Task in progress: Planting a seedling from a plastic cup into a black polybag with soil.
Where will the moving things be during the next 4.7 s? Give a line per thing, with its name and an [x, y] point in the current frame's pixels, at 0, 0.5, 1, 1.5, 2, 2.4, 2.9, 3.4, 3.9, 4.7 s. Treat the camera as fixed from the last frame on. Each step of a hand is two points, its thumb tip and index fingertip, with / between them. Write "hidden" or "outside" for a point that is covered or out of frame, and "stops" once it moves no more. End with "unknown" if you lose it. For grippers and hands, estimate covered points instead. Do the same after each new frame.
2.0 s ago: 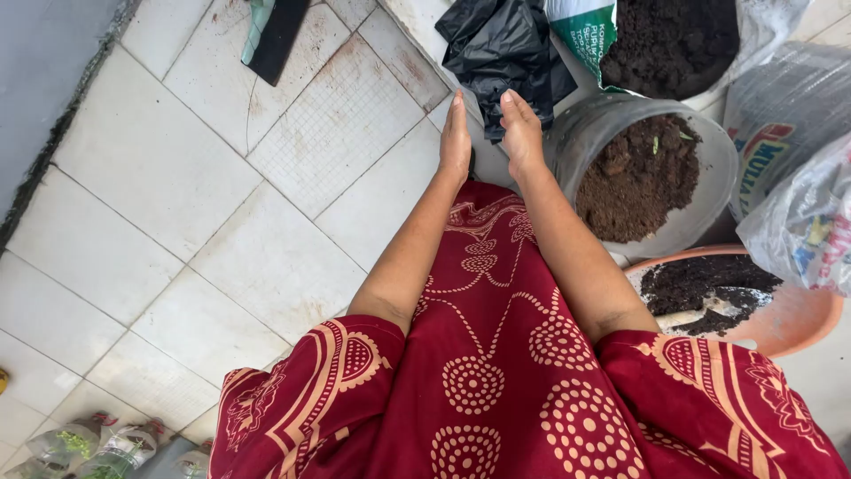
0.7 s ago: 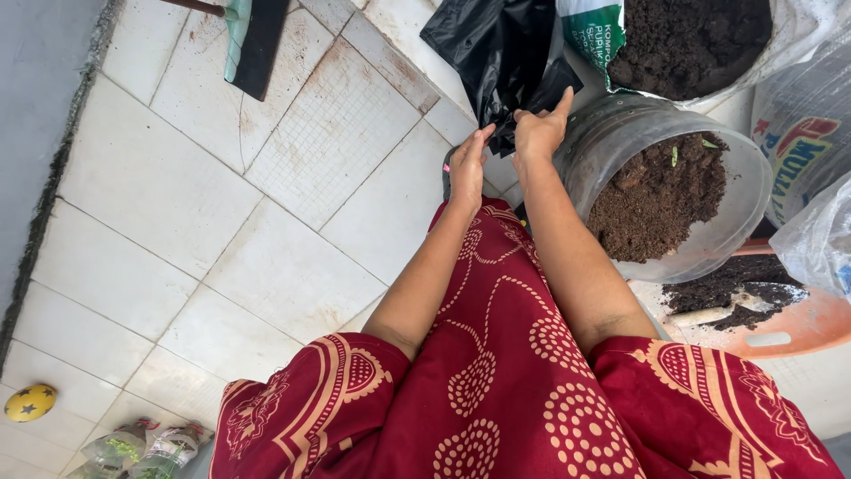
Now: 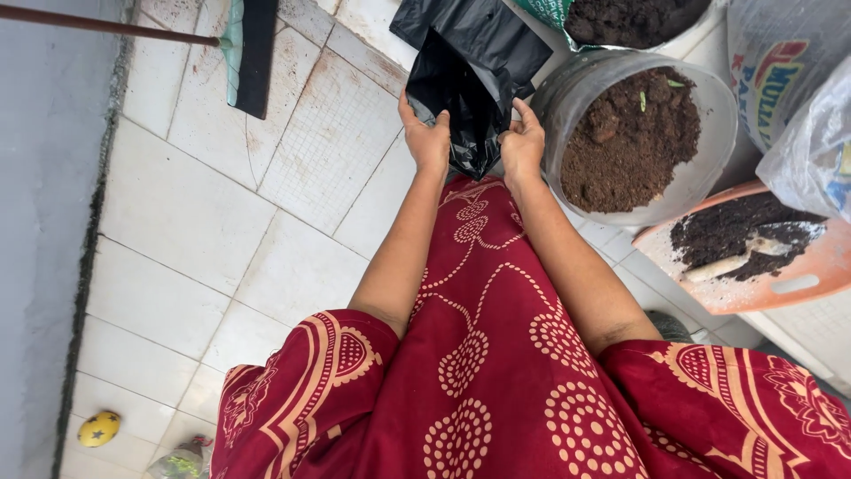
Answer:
black plastic polybag: [461, 104] [419, 168] [451, 216] [529, 288] [597, 306] [599, 300] [617, 304] [671, 319] [783, 336] [815, 317]
left hand: [446, 110]/[405, 85] [401, 176]/[380, 141] [425, 225]/[419, 187] [493, 291]/[500, 256] [566, 304]/[574, 268] [579, 273]/[581, 239] [585, 271]/[604, 247] [680, 287]/[670, 288] [774, 292]/[748, 296] [784, 264]/[802, 269]
right hand: [501, 138]/[513, 99] [458, 199]/[464, 162] [478, 250]/[488, 216] [543, 314]/[559, 289] [626, 309]/[622, 304] [632, 307]/[628, 299] [650, 311]/[665, 302] [697, 315]/[702, 311] [845, 331]/[840, 320] outside

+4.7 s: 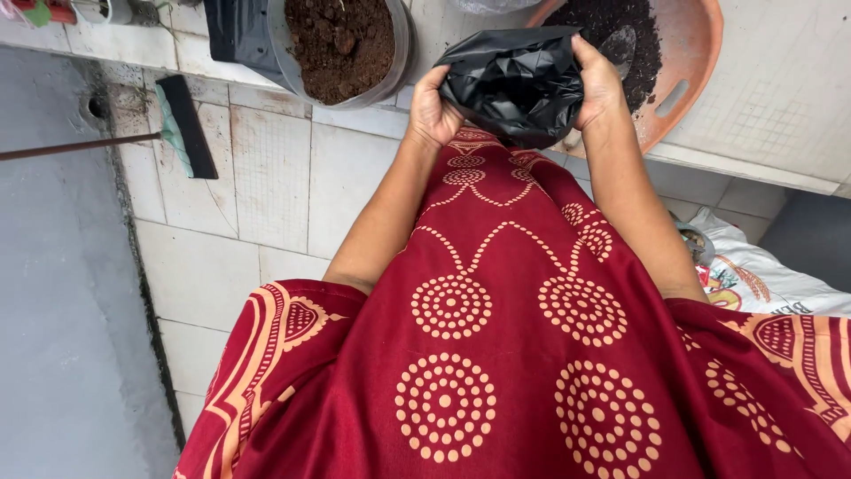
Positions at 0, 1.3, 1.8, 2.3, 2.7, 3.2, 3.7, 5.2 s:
black plastic polybag: [513, 88] [548, 38] [548, 57] [546, 31] [552, 39] [547, 72] [536, 63] [528, 69]
left hand: [448, 64]/[467, 57] outside [548, 25]/outside outside/[499, 0] [501, 9]/[491, 12] [522, 21]/[519, 21] [502, 13]/[502, 17] [474, 26]/[473, 26]
right hand: [574, 32]/[550, 39] outside/[613, 4] outside outside outside outside [562, 28]/outside [599, 14]/[585, 16]

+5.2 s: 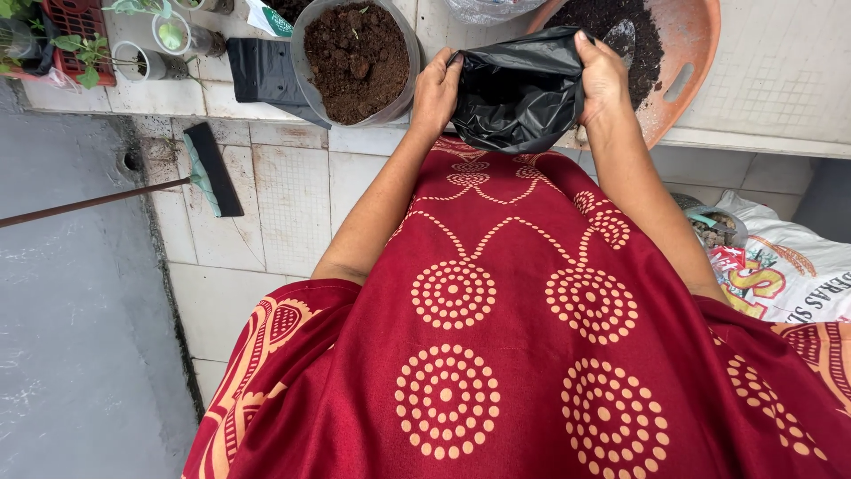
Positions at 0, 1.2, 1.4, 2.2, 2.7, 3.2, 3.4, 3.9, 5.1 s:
black plastic polybag: [517, 90] [515, 85] [519, 85] [513, 97] [513, 80] [521, 87] [517, 107] [518, 97] [522, 107]
left hand: [460, 55]/[459, 55] [451, 55]/[454, 48] [458, 62]/[455, 52] [460, 82]/[481, 14] [454, 69]/[465, 38] [477, 89]/[474, 10] [499, 103]/[498, 41] [466, 80]/[466, 60] [500, 82]/[526, 43]
right hand: [582, 32]/[568, 35] [583, 35]/[576, 30] [571, 34]/[585, 13] [544, 77]/[551, 4] [532, 70]/outside [563, 71]/outside [530, 81]/outside [553, 78]/[561, 38] [545, 50]/[554, 76]

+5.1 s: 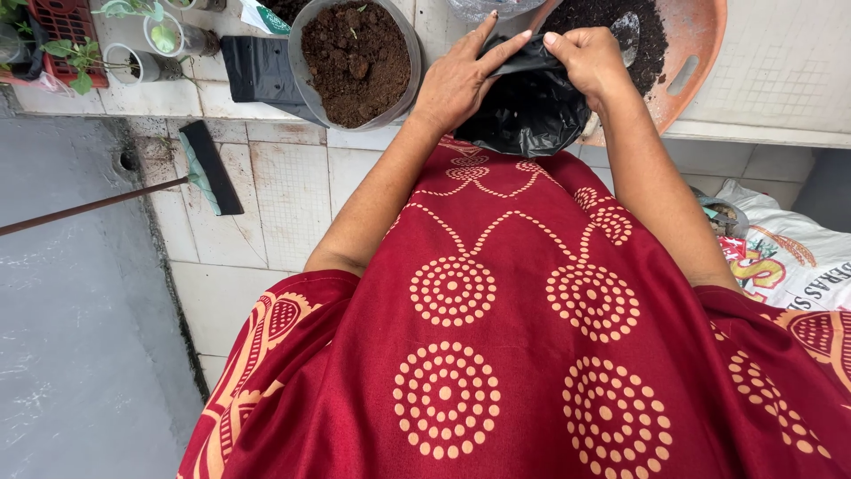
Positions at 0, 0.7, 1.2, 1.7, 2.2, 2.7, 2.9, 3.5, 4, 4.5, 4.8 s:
black plastic polybag: [523, 98] [513, 88] [519, 65] [518, 77] [516, 81] [514, 86] [518, 69] [521, 69] [526, 88] [523, 97] [521, 84]
left hand: [500, 73]/[526, 32] [469, 40]/[470, 29] [457, 32]/[463, 12] [472, 53]/outside [465, 58]/[474, 41] [454, 49]/[461, 30] [472, 55]/[441, 10] [462, 86]/[467, 45] [472, 80]/[495, 44] [455, 77]/[481, 39] [474, 67]/[449, 26]
right hand: [546, 38]/[556, 66] [555, 64]/[553, 48] [554, 75]/[582, 7] [559, 82]/[572, 8] [552, 84]/[585, 4] [568, 58]/[578, 12] [579, 49]/[580, 26] [576, 55]/[605, 8] [574, 53]/[568, 32] [568, 61]/[564, 47] [580, 64]/[573, 51]

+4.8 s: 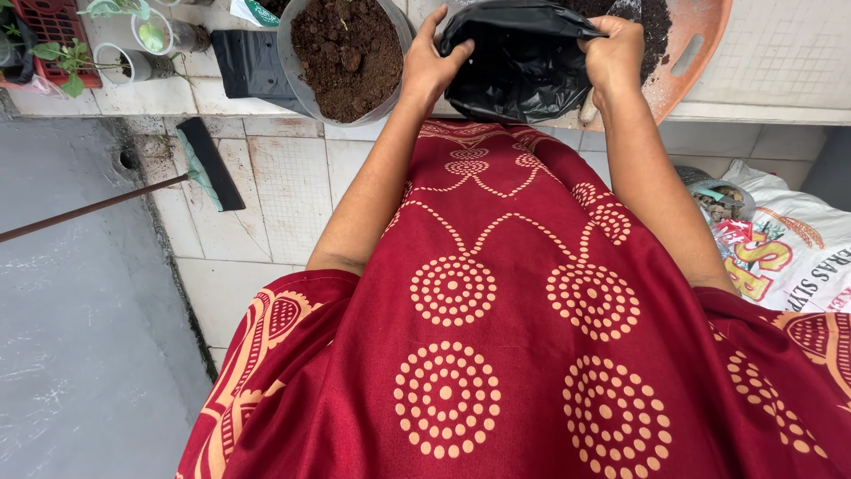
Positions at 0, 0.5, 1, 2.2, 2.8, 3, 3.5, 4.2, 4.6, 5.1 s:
black plastic polybag: [519, 63] [515, 86] [526, 79] [511, 100] [507, 102] [505, 104] [504, 90] [512, 98] [511, 110] [508, 110]
left hand: [469, 47]/[440, 4] [465, 68]/[495, 16] [471, 79]/[478, 47] [472, 64]/[482, 38] [472, 59]/[477, 36] [472, 54]/[478, 35] [452, 74]/[469, 37] [477, 60]/[479, 44] [474, 62]/[484, 54] [475, 77]/[489, 31]
right hand: [581, 39]/[573, 25] [526, 68]/[532, 25] [543, 50]/[557, 37] [537, 43]/[536, 36] [550, 31]/[544, 20] [519, 77]/[523, 41] [524, 73]/[541, 27] [542, 66]/[554, 40] [541, 64]/[541, 59] [541, 58]/[538, 49]

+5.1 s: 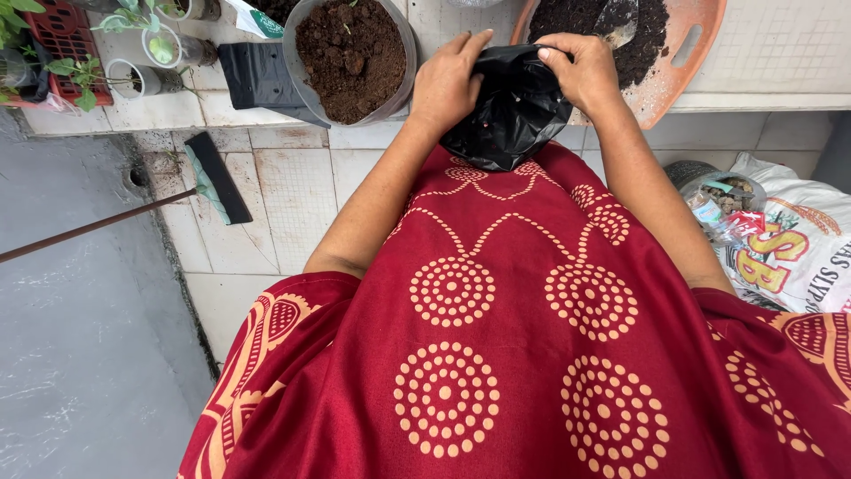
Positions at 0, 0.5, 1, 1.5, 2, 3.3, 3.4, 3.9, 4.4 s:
black plastic polybag: [509, 106] [519, 70] [523, 72] [524, 82] [522, 97] [538, 122] [538, 121] [549, 116] [551, 108]
left hand: [475, 75]/[486, 29] [466, 42]/[469, 33] [456, 62]/[464, 35] [457, 70]/[472, 50] [463, 75]/[486, 57] [508, 82]/[519, 66] [507, 79]/[518, 66] [507, 77]/[511, 63] [507, 81]/[511, 70]
right hand: [540, 52]/[537, 44] [532, 82]/[583, 3] [560, 71]/[570, 47] [566, 55]/[569, 39] [575, 46]/[574, 47] [574, 98]/[593, 65] [582, 98]/[603, 69] [563, 123]/[652, 81] [578, 122]/[646, 72]

